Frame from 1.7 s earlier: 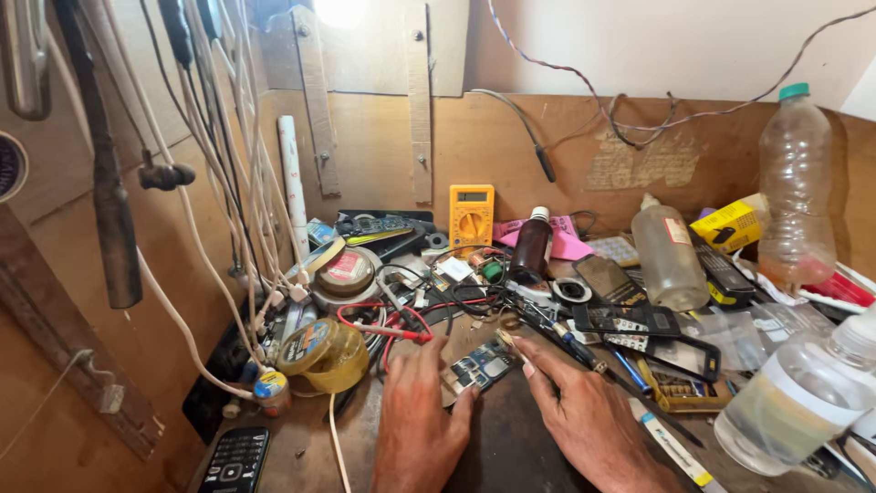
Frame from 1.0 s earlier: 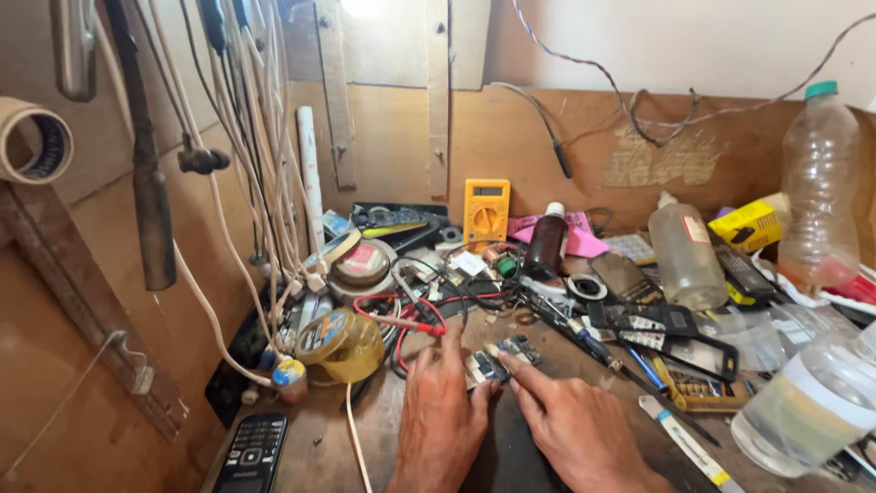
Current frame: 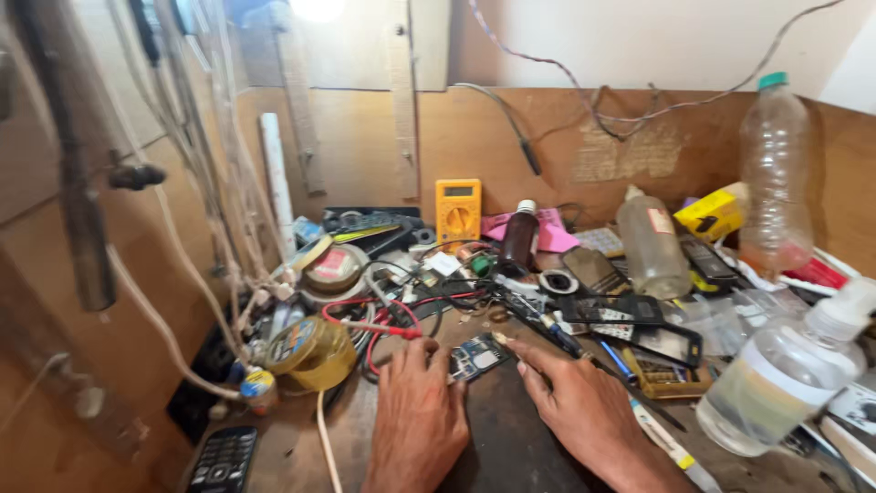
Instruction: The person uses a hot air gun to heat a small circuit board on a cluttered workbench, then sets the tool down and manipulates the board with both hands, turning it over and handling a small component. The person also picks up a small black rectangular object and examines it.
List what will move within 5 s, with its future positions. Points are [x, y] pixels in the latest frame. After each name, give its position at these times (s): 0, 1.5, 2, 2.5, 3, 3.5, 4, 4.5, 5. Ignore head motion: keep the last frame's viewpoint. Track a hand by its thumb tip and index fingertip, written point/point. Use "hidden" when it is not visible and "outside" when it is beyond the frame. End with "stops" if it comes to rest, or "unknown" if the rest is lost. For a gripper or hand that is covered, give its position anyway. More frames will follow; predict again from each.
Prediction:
small cleaning brush: [511, 346] [515, 352] [511, 349] [503, 350] [499, 365] [496, 357] [494, 359] [510, 361] [502, 373]
left hand: [465, 384]/[448, 346] [466, 386]/[426, 306] [467, 395]/[429, 307] [469, 391]/[427, 309] stops
right hand: [522, 361]/[512, 333] [533, 369]/[516, 344] [527, 374]/[515, 338] [509, 382]/[498, 346] [507, 391]/[491, 350] [501, 387]/[487, 348] [501, 391]/[485, 354] [512, 387]/[501, 361] [522, 397]/[513, 365]

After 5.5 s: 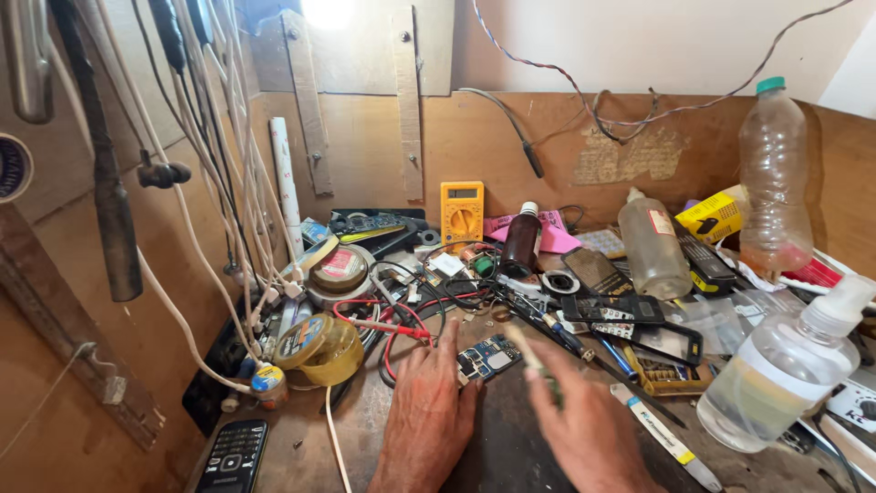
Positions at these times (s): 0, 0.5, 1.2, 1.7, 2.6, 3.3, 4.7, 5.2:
small cleaning brush: [528, 353] [502, 354] [494, 351] [498, 354] [498, 355] [542, 337] [529, 352] [510, 355]
right hand: [530, 377]/[531, 345] [510, 383]/[494, 342] [506, 374]/[493, 335] [502, 388]/[486, 349] [502, 390]/[486, 348] [532, 353]/[520, 323] [533, 365]/[531, 347] [509, 379]/[504, 356]

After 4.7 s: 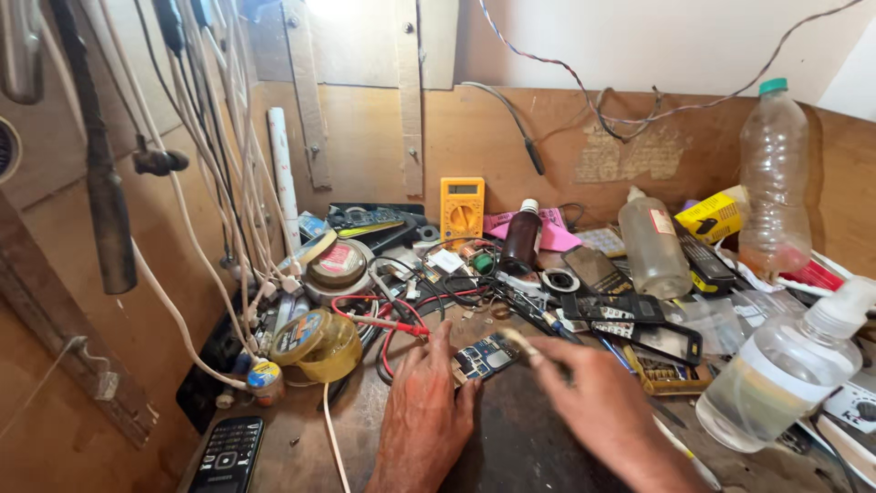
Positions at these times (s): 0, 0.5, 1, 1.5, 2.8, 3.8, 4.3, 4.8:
small cleaning brush: [527, 349] [508, 352] [499, 353] [482, 362] [511, 376] [555, 344] stops
red multimeter probe: [396, 326] [396, 326] [396, 326] [396, 326] [396, 326] [389, 320] [367, 291] [387, 296]
left hand: [473, 385]/[442, 319] [473, 385]/[439, 312] [473, 384]/[437, 314] [472, 382]/[438, 312] [473, 384]/[434, 311] [420, 325]/[386, 311] [401, 282]/[367, 283] [401, 301]/[370, 267]
right hand: [531, 363]/[529, 345] [507, 376]/[502, 353] [503, 377]/[500, 355] [497, 370]/[494, 348] [519, 385]/[512, 363] [548, 342]/[561, 329] stops

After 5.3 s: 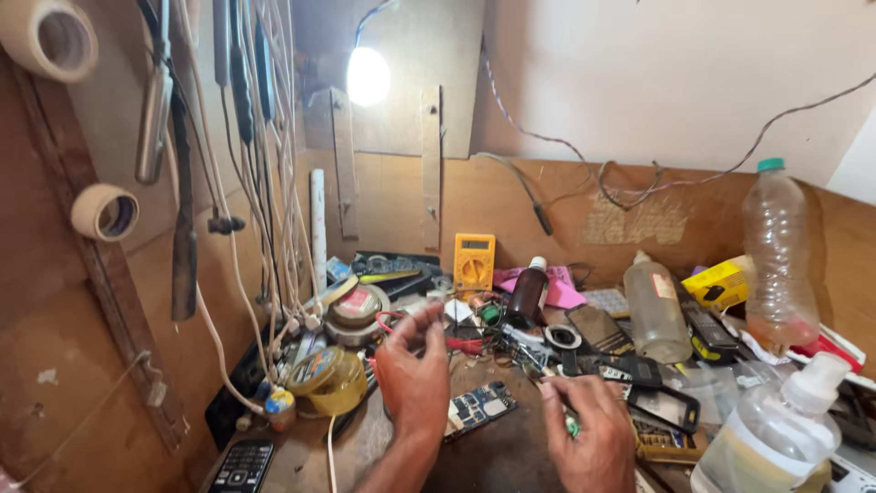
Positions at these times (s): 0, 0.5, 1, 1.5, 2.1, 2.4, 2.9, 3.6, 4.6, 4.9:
red multimeter probe: [441, 341] [447, 373] [401, 399] [406, 387] [429, 358] [438, 359] [436, 356] [434, 359] [435, 363] [438, 364]
grey multimeter probe with black lead: [527, 370] [529, 338] [536, 365] [526, 341] [544, 371] [546, 373] [545, 369] [554, 369] [548, 374] [548, 376]
left hand: [440, 323]/[440, 309] [455, 364]/[466, 338] [417, 398]/[399, 360] [421, 383]/[417, 383] [455, 372]/[448, 368] [463, 373]/[453, 369] [465, 372]/[454, 368] [464, 373]/[452, 371] stops
right hand: [544, 388]/[549, 379] [531, 324]/[513, 336] [521, 384]/[535, 394] [514, 367]/[510, 375] [516, 380]/[514, 375] [515, 381]/[514, 379] [513, 377]/[512, 376] [523, 371]/[521, 371] [519, 377]/[517, 377] [517, 377]/[515, 376]

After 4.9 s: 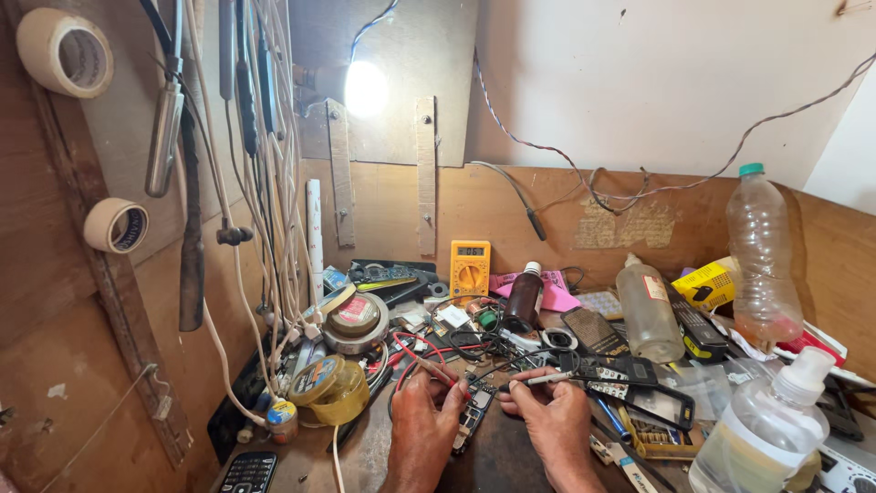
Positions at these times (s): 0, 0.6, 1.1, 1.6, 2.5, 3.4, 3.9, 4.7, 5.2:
red multimeter probe: [437, 371] [435, 372] [437, 371] [436, 372] [436, 371] [436, 371] [423, 365] [405, 359] [427, 362]
grey multimeter probe with black lead: [545, 379] [539, 377] [538, 379] [539, 379] [540, 378] [539, 377] [546, 369] [525, 360] hidden
left hand: [463, 384]/[456, 381] [463, 383]/[456, 382] [464, 384]/[455, 382] [464, 383]/[454, 383] [464, 383]/[455, 382] [465, 382]/[456, 382] [454, 371]/[444, 366] [410, 361]/[384, 346] [483, 402]/[459, 363]

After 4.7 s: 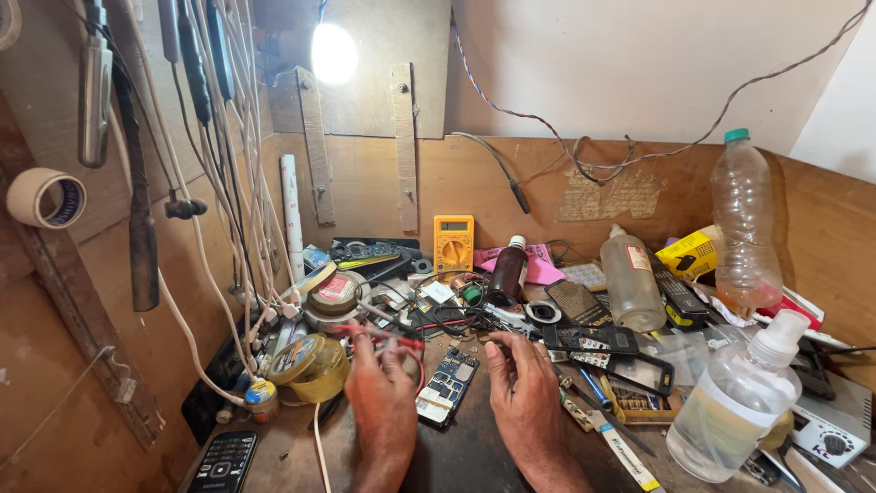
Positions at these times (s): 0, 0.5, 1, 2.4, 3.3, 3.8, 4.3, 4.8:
small phone circuit board: [448, 385] [457, 374] [460, 359] [459, 348] [467, 370] hidden hidden hidden
red multimeter probe: [383, 334] [404, 336] [404, 336] hidden hidden hidden hidden hidden
left hand: [394, 338]/[368, 323] [468, 375]/[444, 338] [460, 375]/[420, 318] [460, 365]/[426, 321] [471, 383]/[445, 344] outside/[847, 490] unknown
right hand: [488, 346]/[493, 342] [491, 347]/[497, 348] [497, 344]/[503, 344] [507, 381]/[513, 379] [505, 453]/[522, 449] unknown

